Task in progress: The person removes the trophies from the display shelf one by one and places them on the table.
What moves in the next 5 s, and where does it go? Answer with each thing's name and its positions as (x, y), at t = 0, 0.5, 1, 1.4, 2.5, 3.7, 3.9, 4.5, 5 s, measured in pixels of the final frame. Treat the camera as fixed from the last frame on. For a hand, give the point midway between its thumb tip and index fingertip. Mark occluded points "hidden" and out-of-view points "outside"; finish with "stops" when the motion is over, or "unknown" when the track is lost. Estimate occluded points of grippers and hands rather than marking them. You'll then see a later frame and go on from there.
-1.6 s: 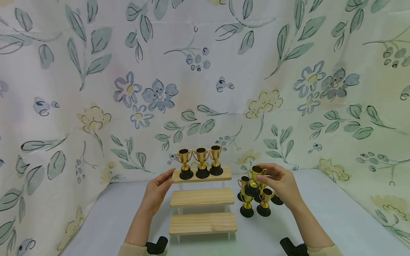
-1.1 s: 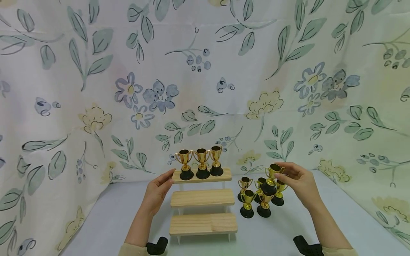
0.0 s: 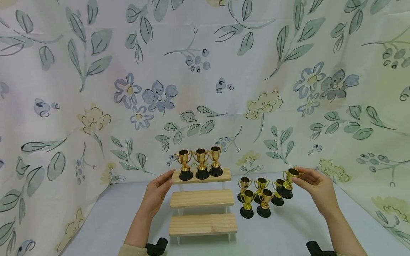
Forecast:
small gold trophy with black base: (289, 183) (288, 190) (285, 195) (283, 199) (282, 202) (282, 203) (284, 200) stops
right hand: (295, 175) (292, 182) (289, 187) (287, 191) (286, 195) (287, 194) (287, 192) (288, 177) (263, 164)

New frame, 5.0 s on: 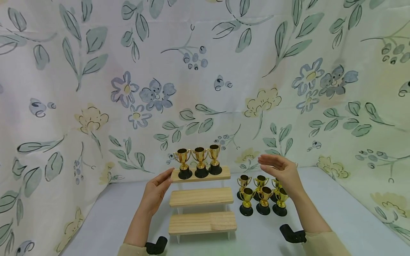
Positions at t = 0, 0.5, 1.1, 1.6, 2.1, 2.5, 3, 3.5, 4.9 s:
small gold trophy with black base: (214, 159) (214, 159) (214, 159) (214, 159) (214, 160) (214, 161) (216, 162) (222, 163) (250, 177)
right hand: (262, 162) (232, 156) (219, 150) (217, 149) (218, 152) (218, 150) (220, 150) (227, 151) (258, 166)

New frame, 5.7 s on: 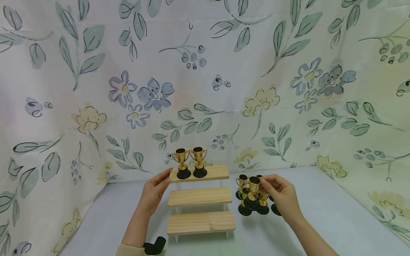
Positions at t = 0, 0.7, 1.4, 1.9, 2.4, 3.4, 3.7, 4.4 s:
small gold trophy with black base: (253, 193) (248, 205) (249, 210) (249, 214) (248, 216) (249, 216) (249, 216) (248, 220)
right hand: (261, 182) (256, 195) (255, 200) (255, 203) (254, 206) (254, 205) (254, 204) (256, 198)

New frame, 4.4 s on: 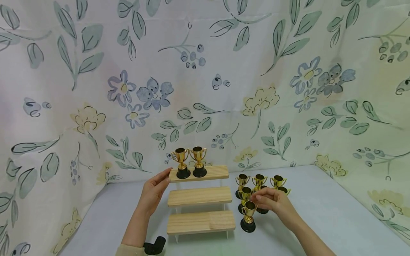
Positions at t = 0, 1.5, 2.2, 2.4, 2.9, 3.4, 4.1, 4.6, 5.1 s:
small gold trophy with black base: (199, 162) (199, 162) (199, 162) (199, 162) (199, 162) (200, 162) (208, 162) (214, 164) (224, 166)
right hand: (255, 198) (220, 156) (205, 148) (204, 148) (202, 149) (204, 150) (213, 150) (221, 152) (231, 154)

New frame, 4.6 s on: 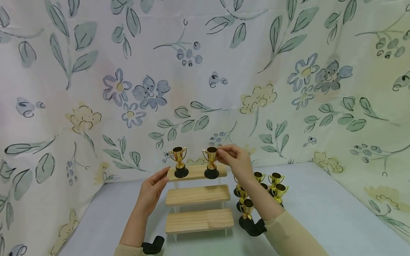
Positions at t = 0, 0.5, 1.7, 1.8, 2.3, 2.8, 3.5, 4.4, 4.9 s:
small gold trophy with black base: (211, 163) (222, 164) (242, 168) (244, 169) (255, 174) (261, 180) (268, 189) (267, 199) (266, 204)
right hand: (218, 151) (229, 152) (252, 156) (254, 158) (264, 163) (272, 169) (278, 178) (276, 189) (274, 193)

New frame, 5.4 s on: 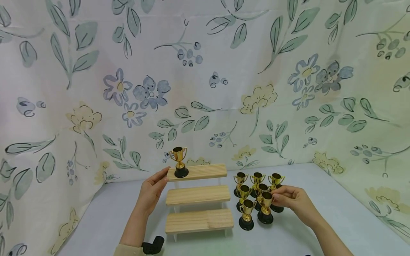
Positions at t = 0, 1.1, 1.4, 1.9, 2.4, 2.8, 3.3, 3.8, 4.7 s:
right hand: (273, 197) (273, 201) (274, 202) (274, 200) (275, 197) (275, 190) (266, 177) (235, 163) (194, 148)

